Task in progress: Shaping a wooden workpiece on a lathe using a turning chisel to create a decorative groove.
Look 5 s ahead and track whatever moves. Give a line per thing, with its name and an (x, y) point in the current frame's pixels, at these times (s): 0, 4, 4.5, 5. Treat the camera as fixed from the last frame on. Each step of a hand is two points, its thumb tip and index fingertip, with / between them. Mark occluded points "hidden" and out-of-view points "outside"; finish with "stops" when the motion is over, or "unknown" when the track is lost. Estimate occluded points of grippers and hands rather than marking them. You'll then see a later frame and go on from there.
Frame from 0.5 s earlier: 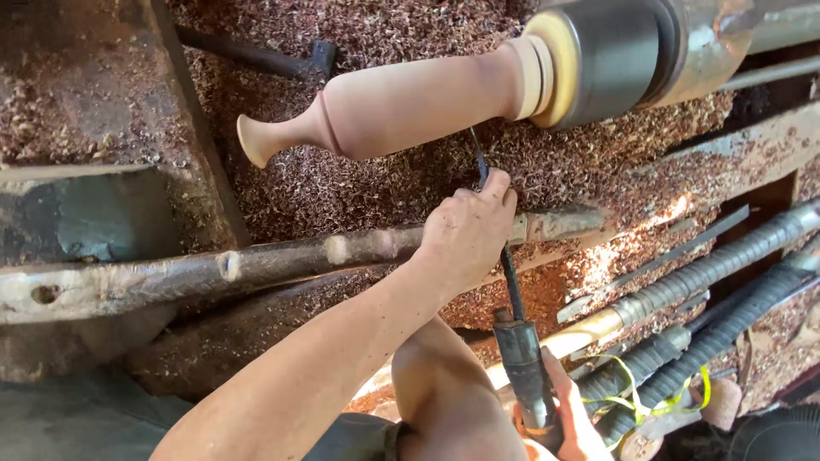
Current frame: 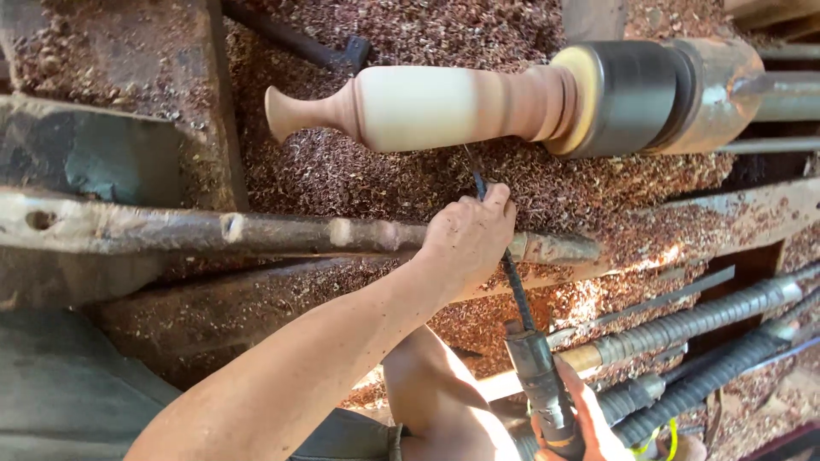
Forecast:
turning chisel with dark wrapped handle: (524, 315) hidden (370, 368) (386, 381)
long notched tool rest bar with holes: (275, 232) (149, 256) (230, 248) (201, 257)
left hand: (485, 231)/(496, 213) (231, 285)/(240, 259) (356, 266)/(409, 252) (361, 269)/(382, 245)

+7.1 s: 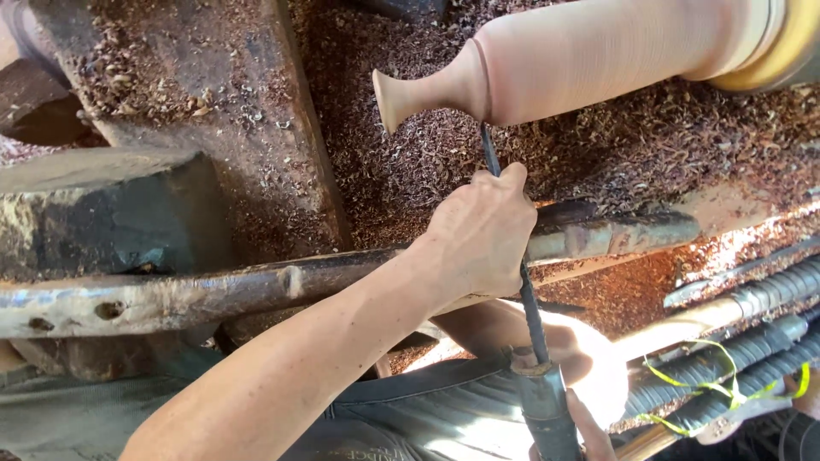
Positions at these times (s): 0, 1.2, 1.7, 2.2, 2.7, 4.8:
right hand: (576, 434)/(577, 393) (572, 449)/(568, 413) (587, 422)/(583, 394) unknown

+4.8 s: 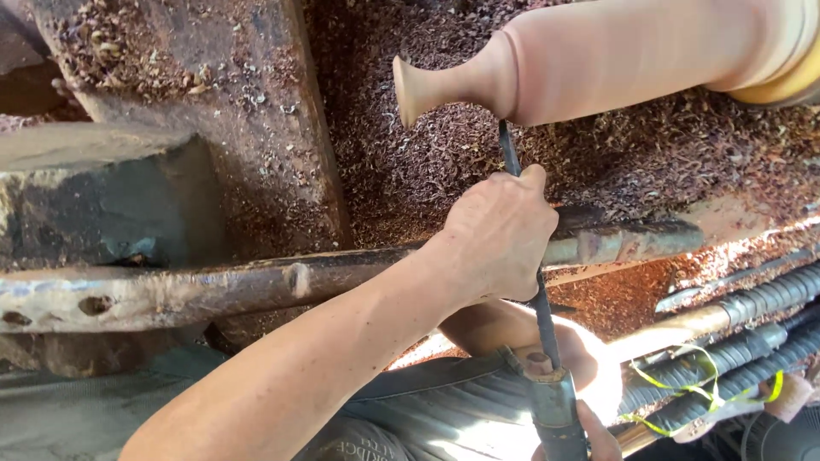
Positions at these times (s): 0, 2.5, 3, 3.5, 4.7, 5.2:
turning chisel with dark wrapped handle: (548, 342) (557, 338) (552, 341) (529, 342) hidden hidden
left hand: (535, 268)/(524, 238) (514, 256)/(514, 224) (515, 254)/(517, 225) (520, 267)/(519, 240) (578, 128)/outside (567, 105)/outside

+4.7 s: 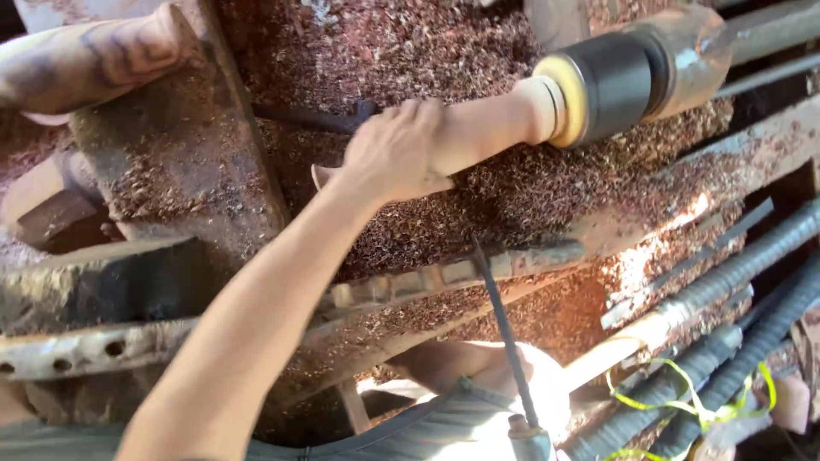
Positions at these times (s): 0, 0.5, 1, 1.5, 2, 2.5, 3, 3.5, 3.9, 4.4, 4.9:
turning chisel with dark wrapped handle: hidden hidden (531, 345) (518, 341) (534, 332) (529, 331) (516, 339) (517, 339) (515, 339) (504, 336) (529, 333)
long notched tool rest bar with holes: (301, 305) (301, 305) (290, 307) (312, 292) stops
left hand: (443, 188)/(436, 112) (446, 177)/(440, 110) (466, 275)/(484, 242) (488, 289)/(477, 251) (484, 267)/(475, 257) (481, 269)/(471, 257) (489, 290)/(478, 257) (486, 283)/(475, 255) (482, 285)/(474, 256) (487, 283)/(482, 252) (494, 272)/(487, 246)

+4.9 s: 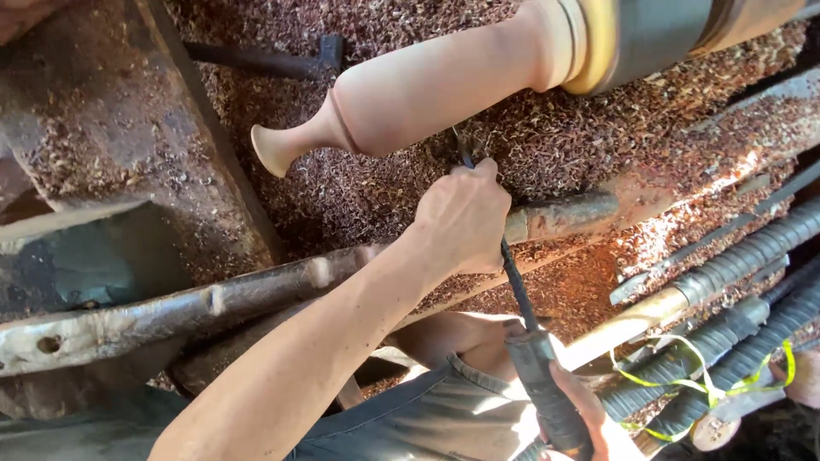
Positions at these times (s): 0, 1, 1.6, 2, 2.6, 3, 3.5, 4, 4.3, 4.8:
turning chisel with dark wrapped handle: (527, 311) (514, 312) (519, 307) (541, 296) (575, 290) (564, 294) (550, 301) (544, 303) (554, 298) (550, 299)
left hand: (485, 245)/(478, 214) (486, 254)/(482, 214) (484, 249)/(479, 214) (485, 241)/(477, 215) (514, 230)/(502, 211) (518, 235)/(506, 210) (519, 237)/(511, 204) (523, 242)/(513, 206) (513, 232)/(508, 203) (519, 234)/(508, 201)
right hand: (554, 375)/(543, 394) (532, 395)/(523, 393) (525, 450)/(544, 361) (576, 340)/(566, 379) (620, 428)/(610, 341) (594, 399)/(595, 365) (568, 432)/(577, 357) (564, 355)/(539, 402) (570, 435)/(580, 355) (567, 375)/(559, 377)

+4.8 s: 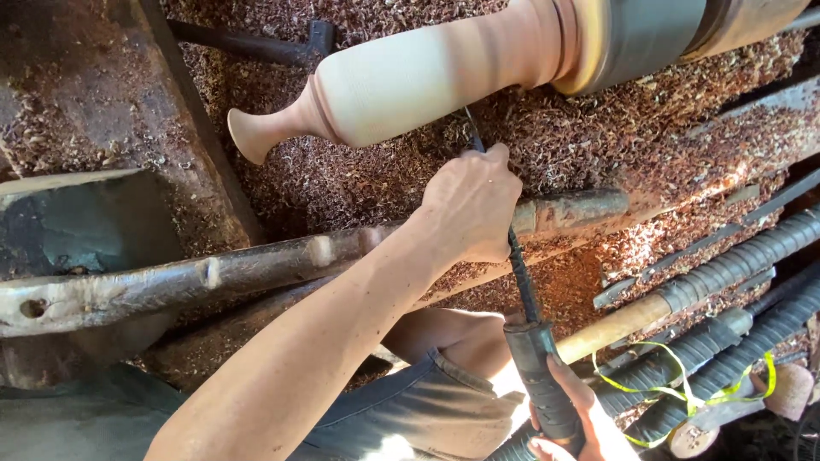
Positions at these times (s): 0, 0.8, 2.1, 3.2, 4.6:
turning chisel with dark wrapped handle: (529, 303) (526, 299) (528, 297) (542, 292) (517, 297)
left hand: (501, 236)/(491, 202) (504, 233)/(504, 198) (508, 230)/(509, 195) (508, 226)/(505, 196) (500, 226)/(507, 202)
right hand: (543, 381)/(535, 383) (524, 410)/(532, 366) (514, 440)/(545, 357) (548, 425)/(565, 353) (532, 355)/(500, 374)

